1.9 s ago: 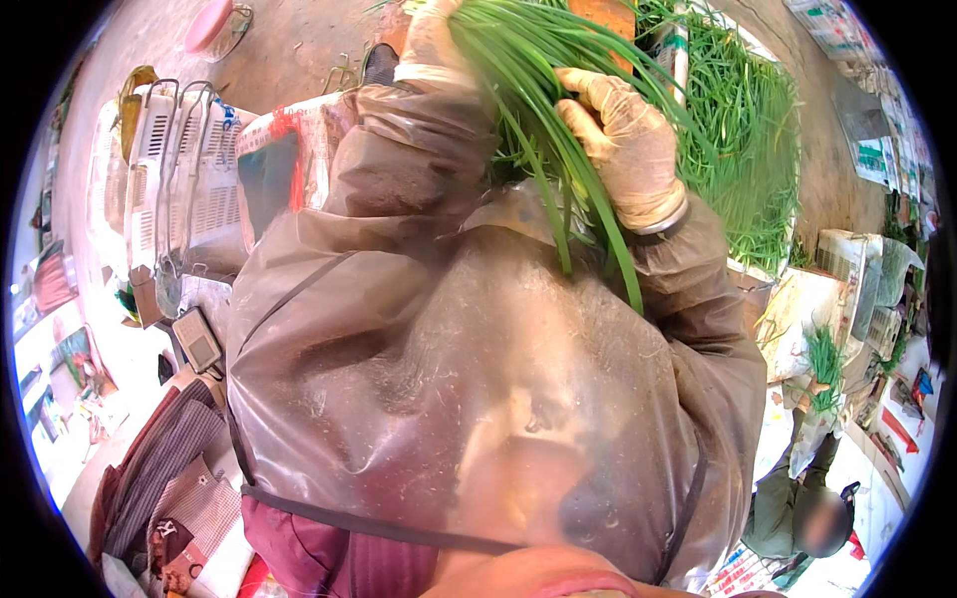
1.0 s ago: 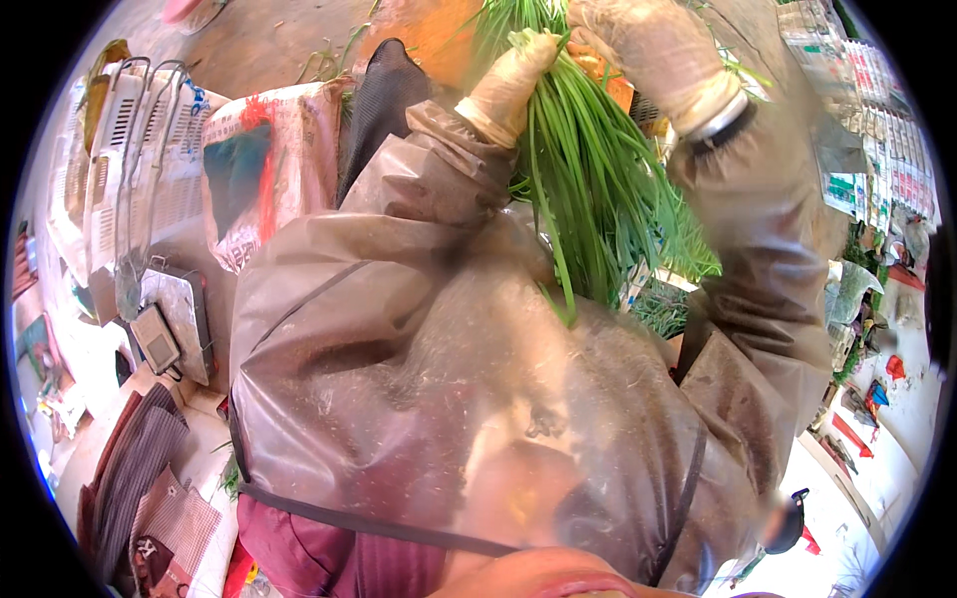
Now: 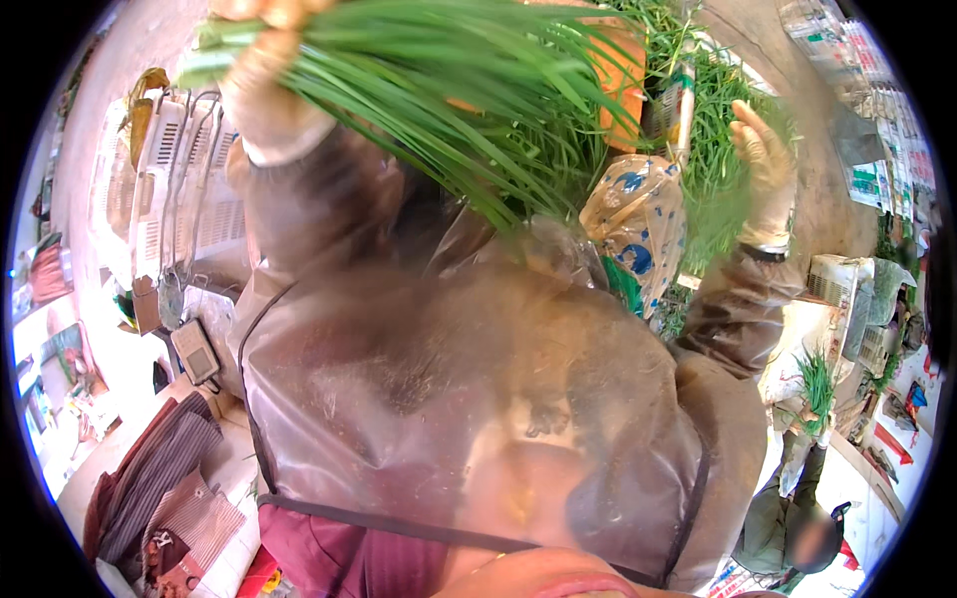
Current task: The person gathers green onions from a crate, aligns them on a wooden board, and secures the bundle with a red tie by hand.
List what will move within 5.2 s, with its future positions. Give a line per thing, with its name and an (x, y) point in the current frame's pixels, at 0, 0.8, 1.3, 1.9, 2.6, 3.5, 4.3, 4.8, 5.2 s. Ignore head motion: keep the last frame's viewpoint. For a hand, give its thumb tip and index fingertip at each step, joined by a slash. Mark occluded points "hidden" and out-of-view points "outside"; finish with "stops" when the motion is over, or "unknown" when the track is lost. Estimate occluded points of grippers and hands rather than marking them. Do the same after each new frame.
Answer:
handful of green onions: (434, 82) (678, 293) (584, 106) hidden hidden hidden hidden hidden hidden
large bundle of green onions: (546, 149) (546, 149) (546, 149) (540, 30) (555, 27) (565, 77) (564, 61) (540, 104) (539, 101)
loose sheaf of green onions: hidden hidden hidden hidden hidden hidden hidden (773, 178) (761, 148)
left hand: (295, 43)/(256, 19) (688, 323)/(717, 311) (544, 21)/(525, 5) (534, 71)/(501, 58) (569, 64)/(507, 36) (561, 66)/(496, 41) (538, 63)/(492, 40) (520, 62)/(488, 38) (523, 62)/(489, 38)
right hand: (745, 128)/(740, 107) (875, 192)/(878, 156) (564, 103)/(575, 79) (523, 76)/(562, 46) (536, 75)/(574, 55) (587, 71)/(598, 81) (582, 67)/(582, 60) (741, 129)/(751, 136) (754, 159)/(782, 171)

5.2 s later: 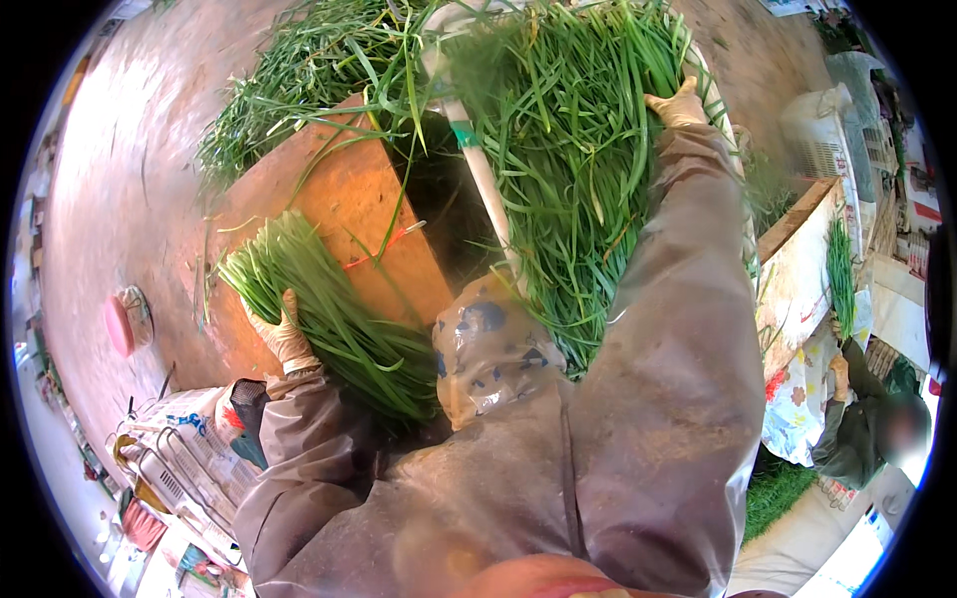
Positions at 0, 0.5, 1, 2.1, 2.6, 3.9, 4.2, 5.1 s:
large bundle of green onions: (332, 314) (344, 298) (350, 294) (351, 580) stops
small bunch of green onions: hidden hidden (576, 118) (577, 419) (334, 467) (316, 511) (316, 496) (323, 494)
loose sheaf of green onions: (646, 82) (547, 188) (496, 344) stops
left hand: (288, 286)/(250, 276) (295, 268)/(252, 264) (339, 294)/(274, 294) (423, 446)/(330, 340) (375, 502)/(364, 470) (310, 510)/(371, 525) (317, 498)/(376, 512) (317, 508)/(376, 527)
right hand: (647, 97)/(693, 82) (572, 204)/(611, 146) (551, 100)/(565, 74) (678, 417)/(680, 207) (491, 289)/(453, 248) (324, 343)/(322, 311) (289, 444)/(284, 395) (317, 463)/(303, 437)

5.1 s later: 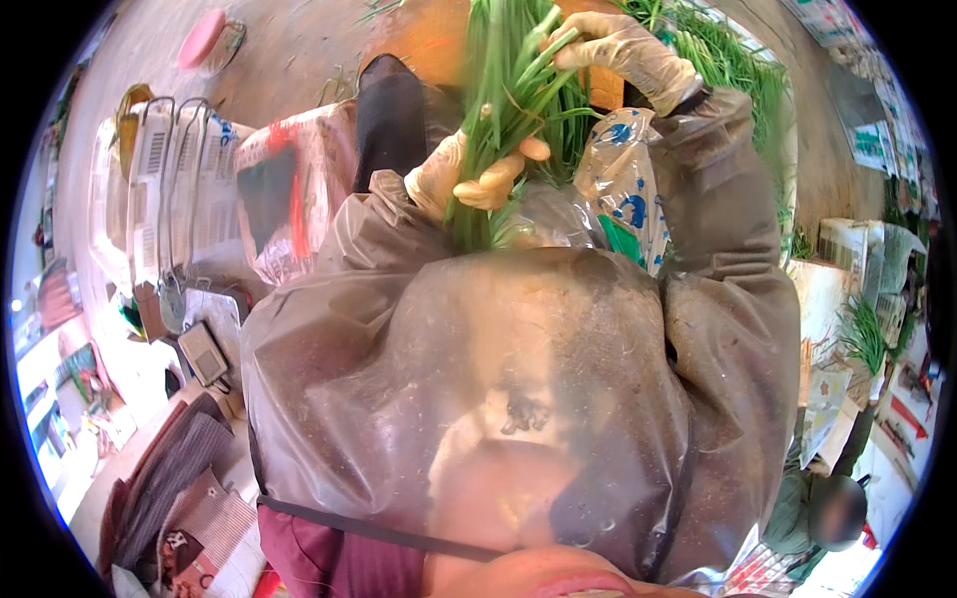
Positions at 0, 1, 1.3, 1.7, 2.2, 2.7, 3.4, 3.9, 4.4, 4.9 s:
large bundle of green onions: (559, 127) (559, 127) (559, 127) (559, 127) (559, 127) (559, 127) (559, 127) (559, 127) (559, 127) (525, 61)
small bunch of green onions: (501, 105) (460, 111) (466, 112) (453, 120) (451, 97) (519, 72) (507, 94) (509, 126) (452, 40) hidden
left hand: (485, 107)/(545, 156) (435, 98)/(512, 120) (442, 100)/(518, 127) (411, 91)/(505, 108) (414, 106)/(506, 135) (525, 98)/(534, 92) (500, 5)/outside (514, 29)/(531, 35) outside (505, 22)/(458, 29)
right hand: (559, 59)/(545, 49) (648, 75)/(640, 73) (558, 83)/(558, 69) (560, 170)/(574, 167) (517, 10)/(487, 38) (606, 12)/(551, 5) (488, 4)/outside outside (455, 78)/(494, 6) (540, 21)/(563, 10)

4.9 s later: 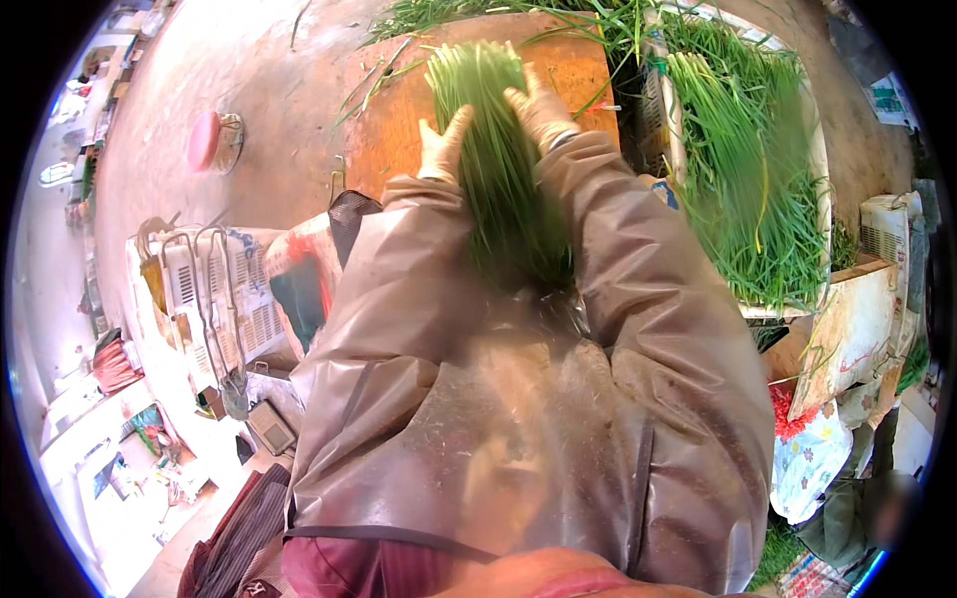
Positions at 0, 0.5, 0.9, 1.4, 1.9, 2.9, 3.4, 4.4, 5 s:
large bundle of green onions: (501, 149) (517, 144) (513, 130) (514, 126) (514, 127) (516, 127) (516, 126) (494, 129) (486, 130)
left hand: (468, 108)/(431, 116) (521, 130)/(437, 115) (522, 139)/(438, 115) (521, 141)/(437, 117) (524, 142)/(439, 115) (525, 140)/(440, 115) (526, 141)/(442, 112) (513, 136)/(441, 110) (516, 171)/(465, 136)
right hand: (508, 92)/(530, 65) (483, 109)/(508, 109) (519, 53)/(512, 44) (514, 64)/(508, 55) outside (518, 80)/(535, 81) outside (471, 116)/(526, 86) (462, 132)/(530, 81)

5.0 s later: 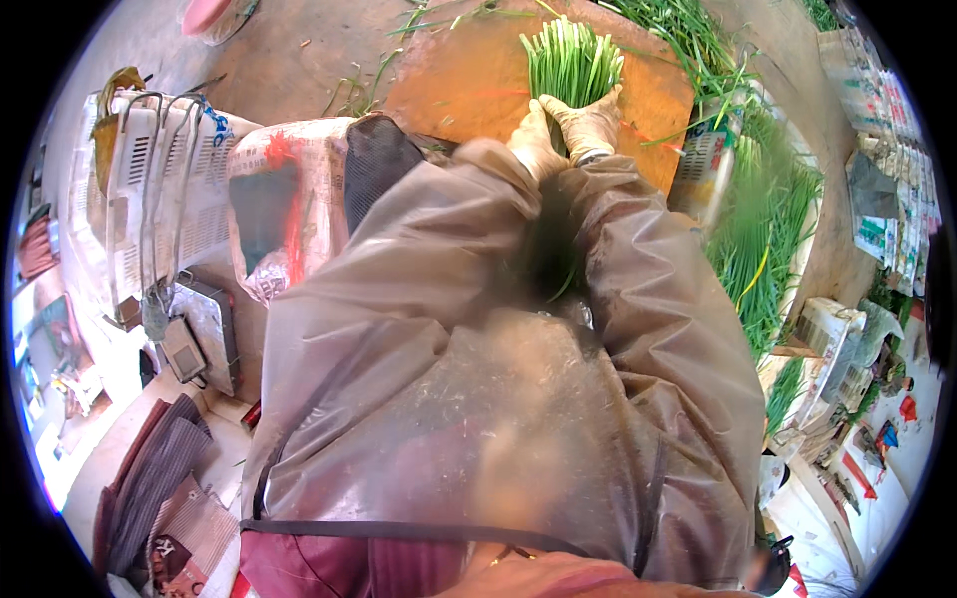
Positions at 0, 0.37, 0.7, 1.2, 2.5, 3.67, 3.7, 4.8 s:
large bundle of green onions: (565, 112) (546, 143) (543, 134) (546, 133) (580, 167) (568, 157) stops
red tie: (658, 145) (658, 145) (640, 132) (634, 123) (547, 95) (593, 99) (591, 97) (607, 90)
left hand: (573, 162)/(531, 104) (506, 98)/(496, 86) (485, 68)/(484, 72) (520, 41)/(524, 46) (619, 107)/(625, 98) (594, 86)/(601, 86) (587, 86)/(594, 86) (604, 84)/(598, 79)
right hand: (542, 102)/(625, 91) (543, 98)/(625, 92) (538, 99)/(620, 89) (539, 99)/(620, 91) (586, 37)/(594, 34) (598, 94)/(595, 87) (597, 92)/(596, 85) (603, 91)/(602, 95)

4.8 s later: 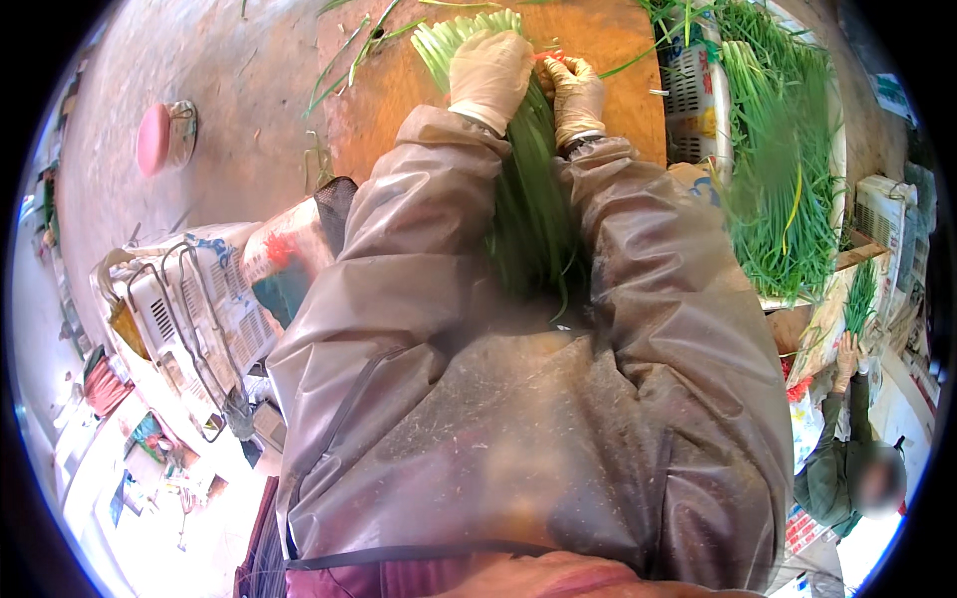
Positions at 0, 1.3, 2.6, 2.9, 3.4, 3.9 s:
large bundle of green onions: (526, 157) (531, 159) (712, 180) (690, 108) (539, 112) (480, 133)
red tie: (547, 57) (539, 47) (520, 78) (500, 83) outside (542, 86)
left hand: (536, 56)/(527, 53) (546, 85)/(519, 14) (576, 91)/(644, 71) (549, 67)/(615, 49) (544, 91)/(509, 39) (431, 136)/(412, 101)
right hand: (544, 59)/(547, 62) (553, 28)/(549, 31) (590, 40)/(609, 88) (537, 34)/(575, 55) (560, 99)/(550, 64) (565, 188)/(563, 181)

